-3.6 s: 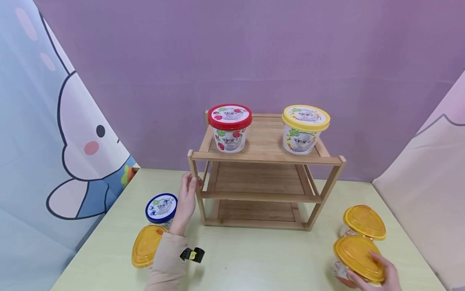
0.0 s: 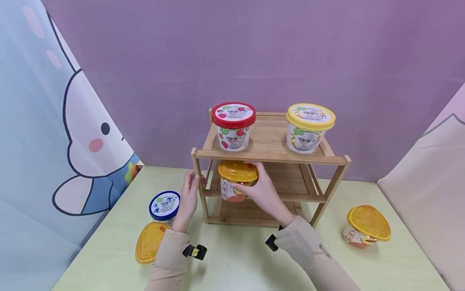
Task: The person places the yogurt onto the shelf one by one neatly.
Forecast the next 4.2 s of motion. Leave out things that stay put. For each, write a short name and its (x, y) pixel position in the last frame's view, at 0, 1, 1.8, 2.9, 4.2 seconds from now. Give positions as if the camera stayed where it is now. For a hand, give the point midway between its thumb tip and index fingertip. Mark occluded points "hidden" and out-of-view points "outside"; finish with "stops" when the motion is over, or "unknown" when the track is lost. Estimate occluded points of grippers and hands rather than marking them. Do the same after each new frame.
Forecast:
right hand: (238, 170) (234, 160) (233, 159) (237, 163) (272, 194)

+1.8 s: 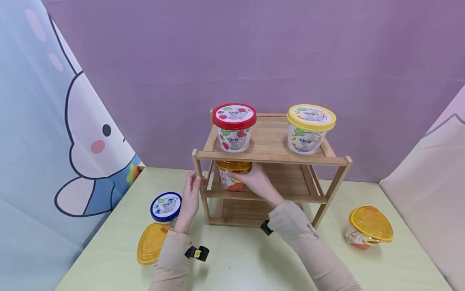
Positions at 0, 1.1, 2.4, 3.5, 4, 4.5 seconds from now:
right hand: (233, 160) (238, 164) (273, 195) (328, 214) (353, 225) (367, 224)

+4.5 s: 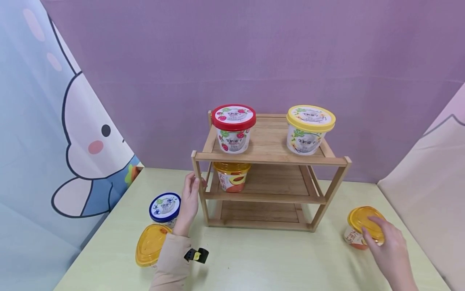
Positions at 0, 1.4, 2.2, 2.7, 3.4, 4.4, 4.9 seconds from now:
right hand: (366, 224) (365, 228) (362, 226) (361, 226) (374, 230) (372, 232) (371, 233)

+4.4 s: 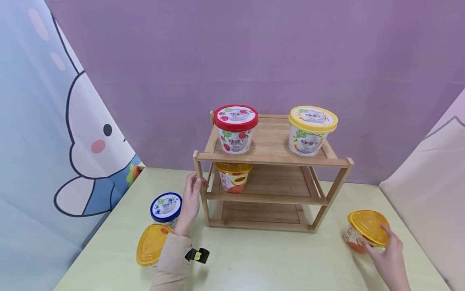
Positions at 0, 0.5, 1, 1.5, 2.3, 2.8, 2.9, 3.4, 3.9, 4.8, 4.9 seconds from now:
peach yogurt cup with orange lid: (367, 231) (367, 233) (366, 233) (362, 229) (334, 214) (318, 201) (317, 198) (308, 190) (304, 185) (297, 180) (297, 180)
right hand: (374, 233) (372, 234) (374, 234) (372, 232) (344, 217) (329, 201) (326, 198) (317, 185) (312, 177) (306, 164) (306, 164)

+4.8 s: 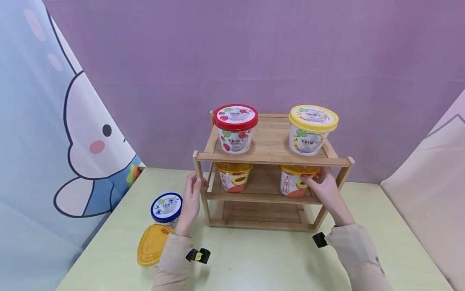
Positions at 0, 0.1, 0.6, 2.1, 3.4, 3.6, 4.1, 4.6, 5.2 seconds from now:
left hand: (199, 176) (200, 176) (200, 177) (199, 176) (200, 177) (199, 177) (199, 176) (191, 178) (176, 204)
right hand: (307, 164) (307, 164) (307, 161) (323, 184) (341, 178) (338, 178) stops

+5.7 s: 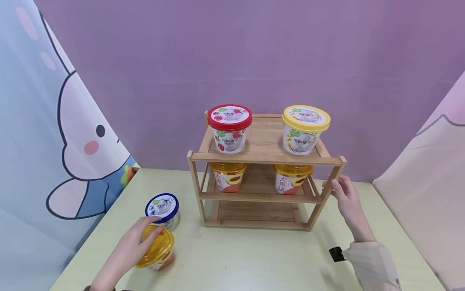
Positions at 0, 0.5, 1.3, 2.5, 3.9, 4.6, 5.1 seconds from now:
peach yogurt cup with orange lid: (155, 248) (155, 248) (156, 247) (155, 247) (196, 225) (230, 222) (252, 225)
left hand: (161, 223) (157, 236) (159, 244) (158, 245) (200, 227) (235, 228) (257, 232)

